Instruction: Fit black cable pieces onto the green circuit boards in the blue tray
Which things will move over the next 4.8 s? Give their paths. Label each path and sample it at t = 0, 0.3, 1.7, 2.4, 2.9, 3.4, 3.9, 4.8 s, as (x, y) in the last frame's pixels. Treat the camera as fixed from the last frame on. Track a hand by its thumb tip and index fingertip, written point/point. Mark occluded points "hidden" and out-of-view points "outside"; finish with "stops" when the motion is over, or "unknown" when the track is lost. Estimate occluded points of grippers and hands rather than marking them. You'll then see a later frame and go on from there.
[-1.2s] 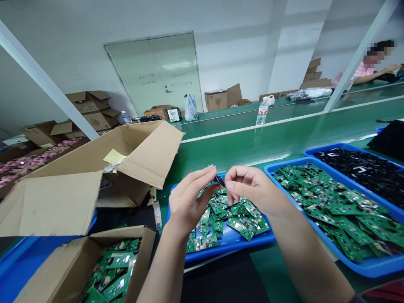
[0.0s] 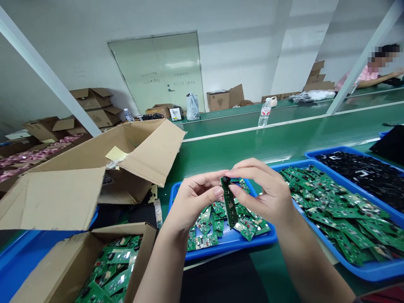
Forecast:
green circuit board: (229, 202) (229, 204) (221, 179) (259, 179) (360, 228) hidden hidden hidden
left hand: (228, 191)/(230, 173) (229, 190)/(232, 181) (237, 182)/(234, 173) (240, 187)/(226, 166) (222, 192)/(216, 175) outside/(178, 287) (190, 290)/(189, 288) (200, 302)/outside
right hand: (233, 185)/(224, 179) (232, 181)/(222, 182) (219, 164)/(220, 168) (275, 171)/(267, 176) (352, 225)/(348, 219) (272, 276)/(262, 262) (212, 301)/(201, 286) (206, 301)/(196, 297)

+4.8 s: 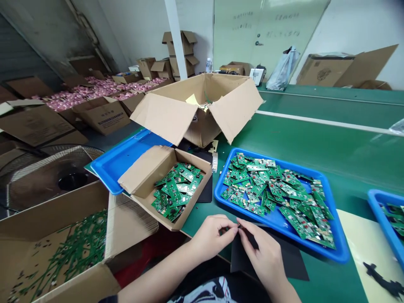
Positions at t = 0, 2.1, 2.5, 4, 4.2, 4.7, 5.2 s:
left hand: (237, 229)/(241, 238) (253, 252)/(253, 228) (255, 212)/(260, 207) (284, 192)/(277, 185) (285, 196)/(282, 178) (283, 185)/(275, 170) (283, 192)/(274, 185)

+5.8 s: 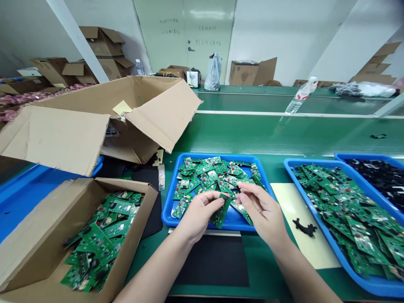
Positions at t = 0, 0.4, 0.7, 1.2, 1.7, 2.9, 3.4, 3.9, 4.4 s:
green circuit board: (221, 210) (219, 210) (222, 209) (222, 211) (223, 210) (225, 210) (229, 203) (227, 200) (221, 197)
thin black strip: (239, 194) (234, 199) (231, 200) hidden hidden hidden hidden hidden (243, 223)
left hand: (229, 200)/(229, 200) (226, 194)/(223, 198) (226, 198)/(226, 209) (228, 199)/(228, 212) (228, 196)/(226, 209) (230, 201)/(225, 221) (233, 208)/(236, 196) (228, 206)/(231, 192) (225, 205)/(225, 192)
right hand: (242, 196)/(235, 187) (239, 199)/(237, 176) (233, 203)/(227, 184) (232, 203)/(223, 184) (233, 202)/(224, 183) (237, 198)/(235, 180) (238, 199)/(235, 202) (237, 206)/(231, 207) (273, 187)/(267, 184)

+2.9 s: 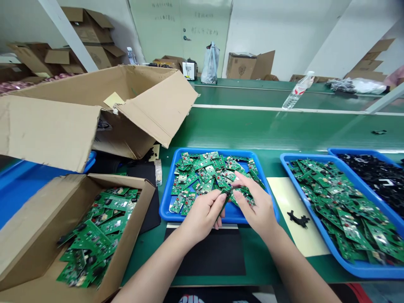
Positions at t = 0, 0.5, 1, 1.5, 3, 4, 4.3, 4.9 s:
green circuit board: (223, 205) (227, 198) (226, 195) (220, 192) (239, 209) (234, 208) (233, 210) (231, 213)
left hand: (228, 195)/(224, 215) (231, 202)/(234, 191) (226, 200)/(229, 187) (224, 200)/(224, 187) (234, 209)/(239, 187) (227, 198)/(231, 185) (229, 198)/(238, 194) (234, 203)/(242, 212)
right hand: (235, 193)/(233, 175) (236, 194)/(233, 197) (235, 201)/(229, 201) (271, 182)/(265, 179) (240, 198)/(235, 201) (244, 192)/(238, 198) (247, 191)/(239, 194) (247, 194)/(235, 198)

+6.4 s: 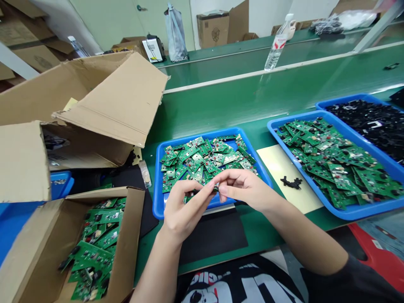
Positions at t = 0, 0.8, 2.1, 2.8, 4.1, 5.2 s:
green circuit board: (213, 189) (213, 188) (214, 186) (216, 185) (216, 192) (221, 193)
left hand: (207, 192)/(217, 182) (213, 192)/(214, 177) (218, 195)/(214, 174) (217, 194)/(218, 170) (214, 191)/(219, 179) (209, 183)/(212, 181)
right hand: (217, 190)/(212, 186) (218, 190)/(214, 187) (219, 192)/(221, 195) (221, 188)/(221, 194) (218, 189)/(214, 194) (219, 197)/(223, 176)

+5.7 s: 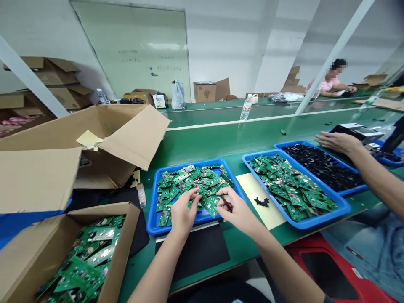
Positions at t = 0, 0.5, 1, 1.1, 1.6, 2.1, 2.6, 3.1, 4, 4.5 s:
green circuit board: (222, 203) (289, 190) hidden hidden hidden hidden hidden hidden hidden hidden
thin black strip: (226, 203) (294, 184) (300, 187) (279, 188) (204, 188) (202, 192) (202, 212) (210, 192) (204, 213) (200, 196)
green circuit board: hidden hidden hidden (170, 187) (182, 189) (183, 197) (193, 202) (188, 205) (195, 201) (197, 201)
left hand: (200, 196)/(200, 189) (174, 186)/(170, 175) (172, 190)/(173, 186) (171, 189)/(173, 186) (175, 179)/(177, 185) (185, 185)/(183, 190) (197, 193)/(193, 198) stops
right hand: (217, 209)/(218, 198) (288, 187)/(291, 178) (283, 189)/(290, 187) (267, 190)/(272, 185) (195, 197)/(195, 184) (198, 197)/(196, 188) (202, 196)/(196, 188) (213, 180)/(208, 185) (202, 198)/(201, 199) (204, 196)/(203, 200)

